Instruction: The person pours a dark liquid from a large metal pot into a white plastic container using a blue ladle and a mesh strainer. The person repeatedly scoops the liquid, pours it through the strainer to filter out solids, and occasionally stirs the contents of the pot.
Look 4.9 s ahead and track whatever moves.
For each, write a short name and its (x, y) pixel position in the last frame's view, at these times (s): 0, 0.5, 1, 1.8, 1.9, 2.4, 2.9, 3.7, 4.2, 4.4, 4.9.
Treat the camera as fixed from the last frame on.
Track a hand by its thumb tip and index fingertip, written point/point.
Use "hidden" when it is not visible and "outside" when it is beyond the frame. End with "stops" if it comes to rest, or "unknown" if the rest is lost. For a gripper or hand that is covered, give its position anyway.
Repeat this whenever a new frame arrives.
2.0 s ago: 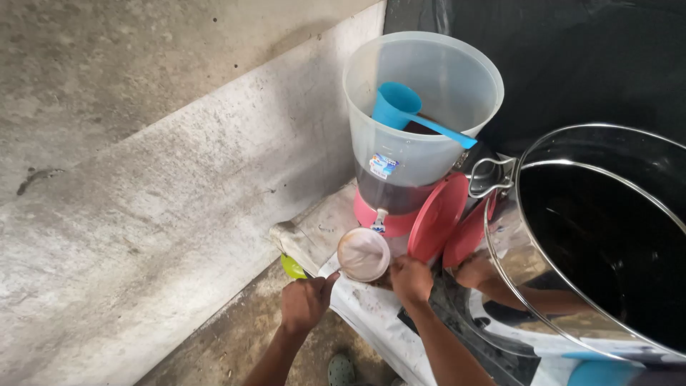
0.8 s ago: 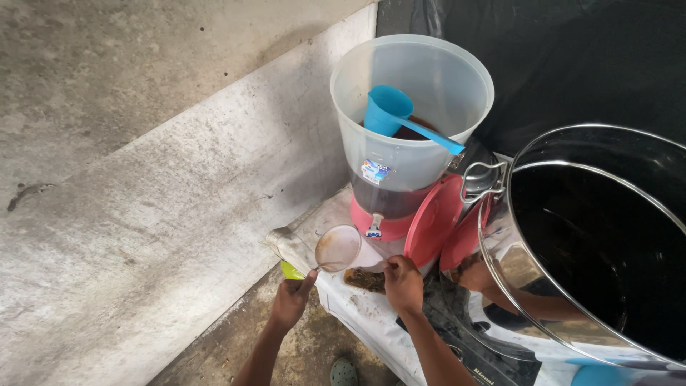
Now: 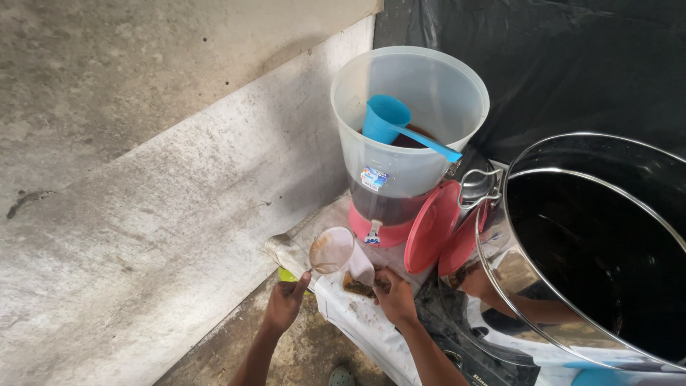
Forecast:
white mesh strainer with wire handle: (337, 251) (332, 250) (328, 252) (346, 256) (357, 266) (362, 271) (348, 252) (350, 255) (360, 266) (364, 274) (353, 272)
left hand: (310, 276)/(293, 302) (306, 274)/(286, 300) (301, 276)/(281, 303) (314, 276)/(306, 304) (322, 287)/(312, 309) (330, 289)/(305, 312) (321, 271)/(294, 299) (323, 275)/(301, 304) (332, 289)/(309, 314) (330, 295)/(315, 324) (321, 296)/(305, 324)
right hand: (375, 285)/(372, 279) (379, 278)/(378, 273) (391, 274)/(394, 278) (382, 278)/(387, 274) (390, 281)/(375, 279) (381, 280)/(376, 274) (375, 277)/(375, 278) (364, 283)/(363, 284) (364, 296)/(369, 294) (379, 280)/(385, 266) (384, 279)/(376, 264)

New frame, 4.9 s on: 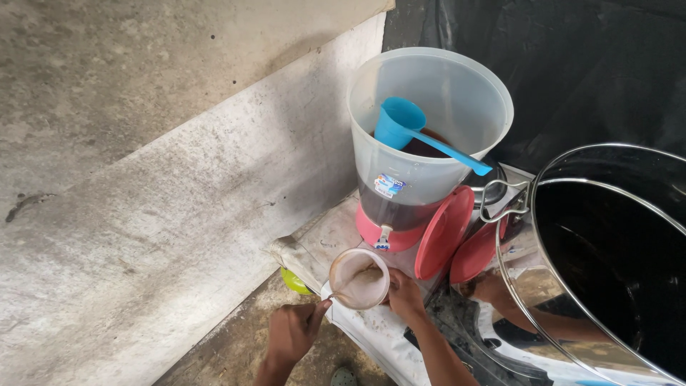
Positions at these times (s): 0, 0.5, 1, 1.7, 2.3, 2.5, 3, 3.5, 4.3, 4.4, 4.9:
white mesh strainer with wire handle: (359, 279) (366, 284) (368, 288) (370, 295) (354, 281) (341, 274) (327, 274) (324, 274) (329, 299) (329, 299) (333, 296)
left hand: (328, 305)/(310, 332) (329, 309)/(306, 332) (328, 309)/(302, 332) (330, 314)/(305, 337) (313, 304)/(301, 329) (305, 300)/(294, 328) (296, 300)/(284, 328) (292, 299)/(281, 326) (293, 305)/(303, 306) (291, 307)/(301, 305) (291, 296)/(303, 290)
right hand: (389, 285)/(381, 269) (385, 270)/(377, 267) (385, 275)/(378, 270) (386, 279)/(382, 272) (385, 280)/(386, 270) (383, 284)/(394, 275) (377, 291)/(382, 281) (368, 288)/(368, 272) (392, 282)/(392, 280) (393, 281)/(393, 281) (393, 288)/(379, 279)

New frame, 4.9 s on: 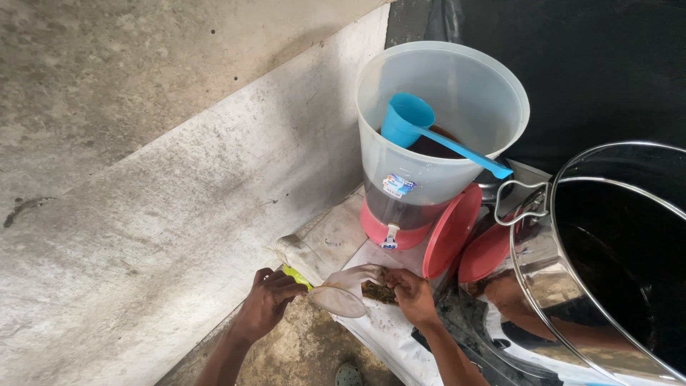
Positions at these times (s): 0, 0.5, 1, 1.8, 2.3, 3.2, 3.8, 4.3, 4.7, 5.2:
white mesh strainer with wire handle: (340, 296) (337, 299) (340, 297) (351, 297) (356, 288) (365, 279) (379, 277) (392, 272) (410, 253) (454, 167)
left hand: (297, 297)/(309, 291) (294, 297)/(305, 294) (297, 298)/(307, 295) (313, 293)/(320, 295) (314, 287)/(318, 295) (316, 282)/(327, 290) (340, 280)/(343, 285) (340, 281)/(345, 292) (331, 269)/(347, 265) (347, 183)/(368, 178)
right hand: (400, 287)/(386, 278) (379, 281)/(379, 269) (391, 273)/(392, 267) (382, 278)/(385, 279) (397, 283)/(392, 268) (399, 276)/(387, 273) (403, 266)/(405, 270) (424, 255)/(423, 257) (459, 230)/(455, 231) (519, 142)/(512, 141)

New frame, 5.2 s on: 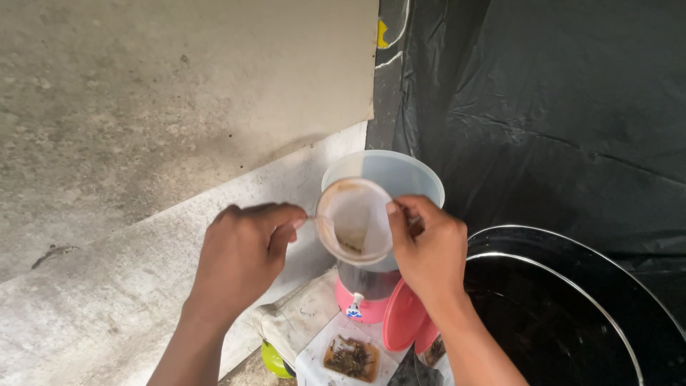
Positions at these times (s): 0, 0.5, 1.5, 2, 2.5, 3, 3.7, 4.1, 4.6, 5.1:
white mesh strainer with wire handle: (356, 221) (356, 164) (348, 151) (352, 147) (344, 145) (336, 141) (329, 148) (291, 187) (327, 191) (333, 218)
blue plastic ladle: (378, 211) (378, 211) (394, 190) (392, 190) (399, 188) (400, 193) (390, 200) (384, 165) (403, 156) (381, 137)
left hand: (288, 226)/(302, 224) (292, 175)/(303, 174) (293, 168)/(301, 166) (298, 164)/(306, 163) (292, 168)/(300, 167) (282, 169)/(291, 168) (272, 185)/(284, 182) (240, 230)/(250, 224) (274, 228)/(284, 216) (270, 265)/(285, 249)
right hand: (393, 207)/(394, 208) (397, 173)/(390, 193) (434, 208)/(439, 202) (445, 212)/(450, 204) (455, 218)/(452, 201) (462, 224)/(454, 204) (433, 230)/(435, 222) (432, 207)/(430, 199) (420, 234)/(406, 229) (384, 258)/(368, 256)

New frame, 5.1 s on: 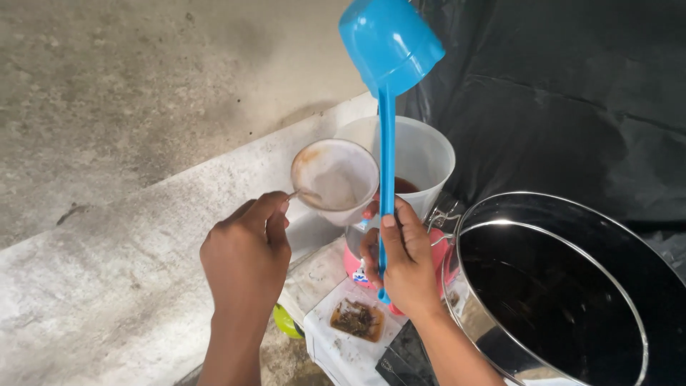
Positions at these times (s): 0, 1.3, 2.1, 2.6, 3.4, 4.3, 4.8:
white mesh strainer with wire handle: (336, 178) (345, 310) (350, 314) (350, 318) (363, 296) (353, 317) (353, 317)
blue plastic ladle: (387, 96) (331, 276) (328, 271) (346, 283) (363, 305) (362, 297) (357, 289)
left hand: (272, 222)/(287, 206) (318, 331)/(322, 321) (329, 321)/(332, 323) (328, 328)/(330, 327) (332, 358)/(314, 354) (353, 334)/(341, 330) (359, 321)/(346, 317)
right hand: (384, 216)/(369, 215) (364, 323)/(359, 309) (360, 320)/(357, 304) (379, 337)/(375, 320) (406, 365)/(397, 352) (398, 358)/(396, 337) (402, 352)/(393, 334)

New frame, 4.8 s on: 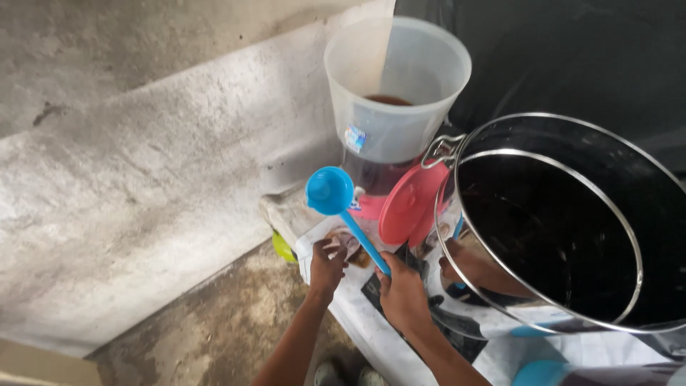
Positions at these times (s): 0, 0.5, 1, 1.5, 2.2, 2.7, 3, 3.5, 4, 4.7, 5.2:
blue plastic ladle: (344, 213) (336, 174) (360, 77) (449, 45) (540, 38) (594, 142) (575, 203) (544, 228) (499, 234) (531, 232) (539, 245)
left hand: (344, 245)/(333, 241) (332, 218)/(335, 215) (338, 118)/(333, 112) (356, 75)/(372, 59) (374, 44)/(375, 72) (406, 30)/(372, 62) (433, 61)/(411, 72) (436, 130)/(446, 125) (431, 120)/(430, 143) (437, 130)/(428, 143) (431, 131)/(423, 145)
right hand: (382, 275)/(376, 258) (392, 240)/(382, 222) (415, 176)/(411, 153) (498, 138)/(498, 120) (615, 131)/(611, 106) outside outside/(682, 242) (633, 239)/(626, 244) (585, 253)/(589, 266) (597, 239)/(600, 255) (605, 242)/(600, 264)

